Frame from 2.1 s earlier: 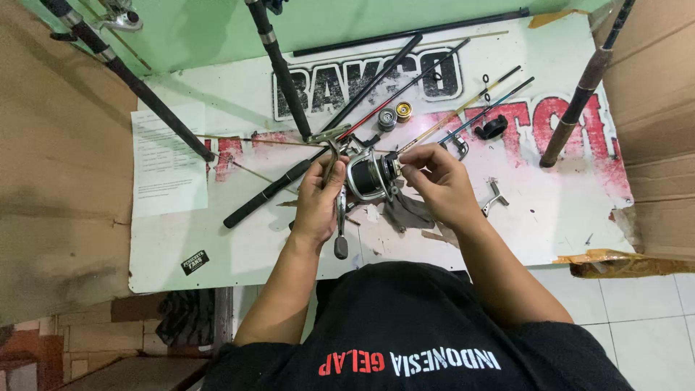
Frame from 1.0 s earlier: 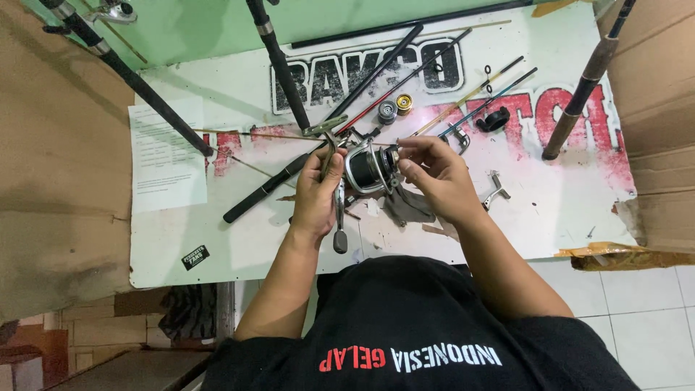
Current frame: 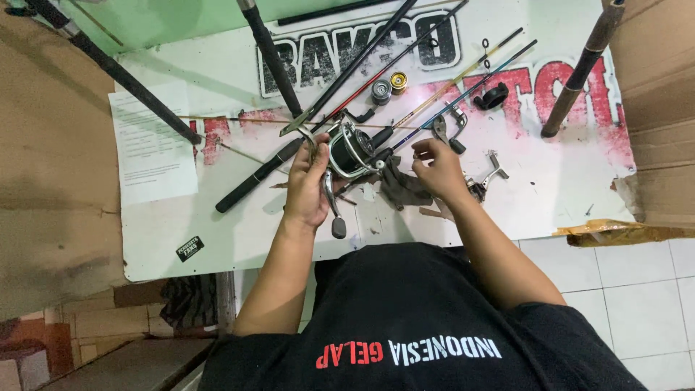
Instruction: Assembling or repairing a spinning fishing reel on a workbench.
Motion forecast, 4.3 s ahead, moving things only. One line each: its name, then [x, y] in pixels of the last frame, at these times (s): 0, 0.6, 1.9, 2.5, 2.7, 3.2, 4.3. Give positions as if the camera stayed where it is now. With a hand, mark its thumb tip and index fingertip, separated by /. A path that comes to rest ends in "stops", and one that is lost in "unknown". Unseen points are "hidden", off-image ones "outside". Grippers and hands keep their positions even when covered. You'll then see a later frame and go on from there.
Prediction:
silver reel body with crank handle: [325, 165] [325, 168] [327, 176] [330, 178] [330, 175] [329, 175] [338, 161]
silver rotor with bail wire: [344, 153] [345, 158] [342, 167] [345, 168] [345, 166] [345, 166] [359, 151]
black and silver reel spool: [358, 147] [358, 151] [355, 160] [358, 161] [357, 159] [358, 160] [377, 143]
gray rag: [402, 187] [394, 174] [380, 193] [382, 197] [380, 201] [382, 199] [381, 149]
left hand: [322, 147]/[325, 138] [326, 152]/[328, 145] [323, 161]/[326, 156] [327, 162]/[329, 157] [327, 160]/[329, 156] [327, 159]/[330, 156] [342, 144]/[346, 137]
right hand: [417, 166]/[413, 150] [394, 176]/[398, 162] [391, 168]/[399, 156] stops

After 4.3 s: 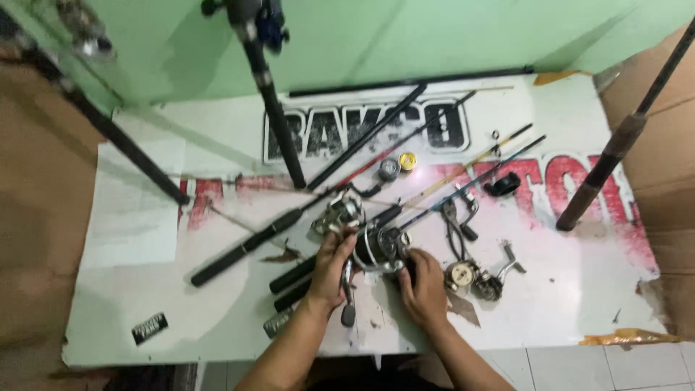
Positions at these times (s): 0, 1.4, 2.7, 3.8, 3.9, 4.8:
silver reel body with crank handle: [346, 258] [339, 272] [351, 291] [348, 284] [349, 285] [357, 296]
silver rotor with bail wire: [369, 249] [358, 264] [365, 275] [355, 265] [355, 265] [364, 272]
black and silver reel spool: [389, 242] [371, 277] [377, 310] [365, 274] [365, 274] [380, 328]
left hand: [352, 241]/[356, 233] [342, 254]/[344, 244] [360, 277]/[369, 244] [344, 268]/[354, 246] [342, 268]/[353, 245] [365, 281]/[367, 253]
right hand: [401, 271]/[409, 252] [406, 276]/[414, 260] [389, 297]/[389, 277] [405, 288]/[410, 269] [407, 284]/[407, 270] [376, 307]/[379, 273]

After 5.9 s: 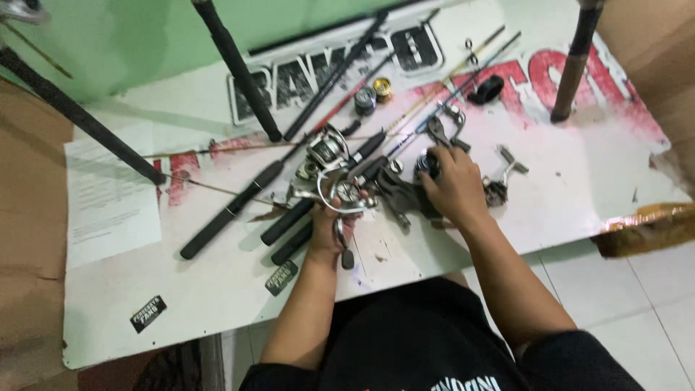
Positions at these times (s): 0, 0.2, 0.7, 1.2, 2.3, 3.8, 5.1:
silver reel body with crank handle: [339, 213] [336, 212] [319, 186] [331, 203] [342, 203] [347, 204] [356, 204]
silver rotor with bail wire: [344, 192] [340, 191] [325, 162] [338, 179] [354, 178] [363, 180] [373, 175]
slim metal hand tool: hidden hidden hidden hidden [380, 185] [416, 182] [420, 183]
left hand: [337, 195]/[335, 173] [329, 194]/[331, 174] [308, 179]/[311, 159] [320, 190]/[331, 171] [334, 180]/[340, 168] [335, 184]/[341, 180] [349, 181]/[353, 188]
right hand: [424, 176]/[431, 151] [423, 164]/[435, 135] [427, 178]/[428, 168] [411, 217]/[411, 199] [370, 195]/[371, 175] [383, 180]/[381, 171] [364, 187]/[375, 168]

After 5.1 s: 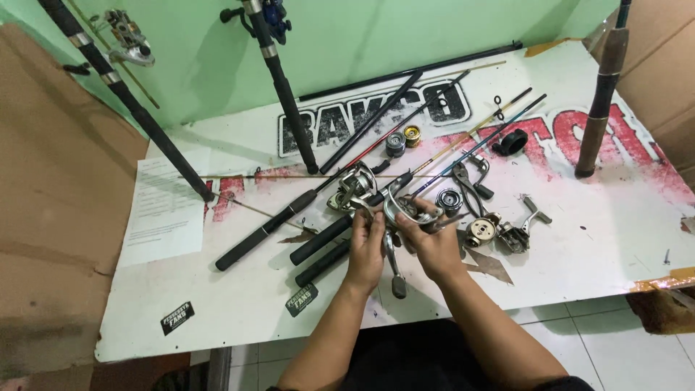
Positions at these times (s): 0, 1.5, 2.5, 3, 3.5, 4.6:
silver reel body with crank handle: [384, 232] [401, 234] [395, 236] [397, 231] stops
silver rotor with bail wire: [401, 210] [421, 211] [349, 198] [341, 198] [338, 201] [333, 204]
slim metal hand tool: [443, 222] [449, 215] [407, 227] [392, 218] [389, 219] [389, 226]
left hand: [380, 211]/[382, 219] [403, 227]/[395, 223] [326, 195]/[343, 190] [323, 190]/[334, 181] [340, 193]/[332, 182] [349, 199]/[335, 195]
right hand: [392, 220]/[403, 205] [408, 222]/[425, 198] [390, 237]/[395, 201] [412, 241]/[401, 222] [412, 236]/[402, 227] [416, 237]/[401, 239]

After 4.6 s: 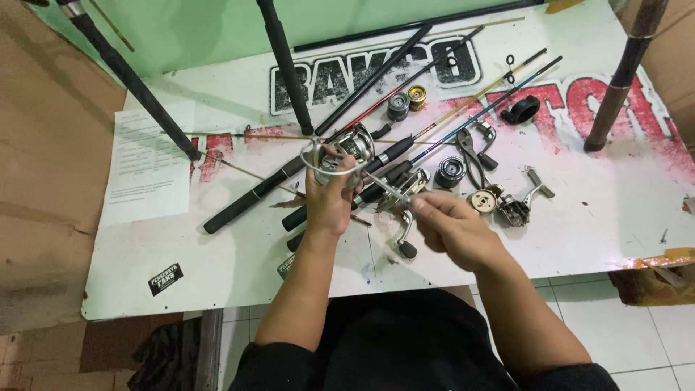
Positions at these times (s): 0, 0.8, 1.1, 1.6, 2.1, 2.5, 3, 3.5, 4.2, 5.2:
slim metal hand tool: [391, 190] [391, 191] [393, 190] [388, 191] [387, 197] [390, 195] [388, 194] [404, 179] [401, 181] [379, 195]
left hand: [350, 159]/[335, 155] [356, 163]/[338, 156] [358, 163]/[339, 158] [356, 160]/[340, 158] [358, 162]/[342, 157] [360, 164]/[345, 160] [358, 164]/[343, 161] [317, 151]/[326, 134] [334, 151]/[327, 126] [340, 147]/[334, 136]
right hand: [419, 203]/[402, 205] [405, 213]/[401, 198] [406, 205]/[405, 194] [410, 200]/[395, 206] [410, 204]/[392, 210] [406, 213]/[396, 200] [401, 208]/[398, 198] [417, 203]/[407, 187] [412, 204]/[406, 185] [397, 210]/[385, 202]

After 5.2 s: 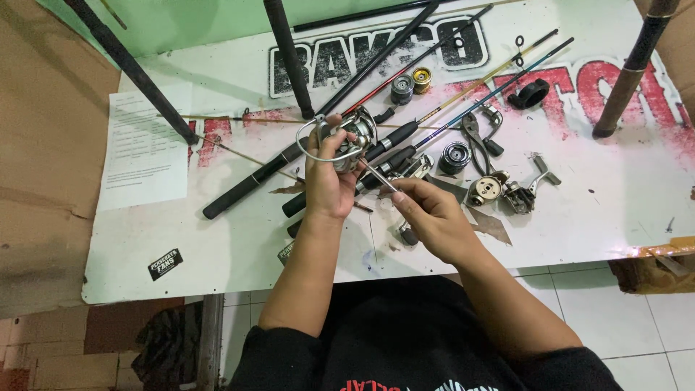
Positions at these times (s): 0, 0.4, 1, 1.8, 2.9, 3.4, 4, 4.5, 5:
left hand: [340, 129]/[334, 117] [360, 134]/[336, 117] [356, 139]/[332, 121] [363, 135]/[341, 121] [358, 142]/[334, 132] [358, 138]/[337, 133] [356, 144]/[333, 128] [361, 159]/[338, 131] [367, 157]/[338, 132]
right hand: [399, 194]/[387, 186] [406, 186]/[387, 192] [394, 194]/[385, 183] [403, 181]/[387, 199] [395, 181]/[393, 171] [400, 187]/[393, 171] [400, 199]/[388, 172] [407, 183]/[398, 195] [401, 190]/[403, 178]

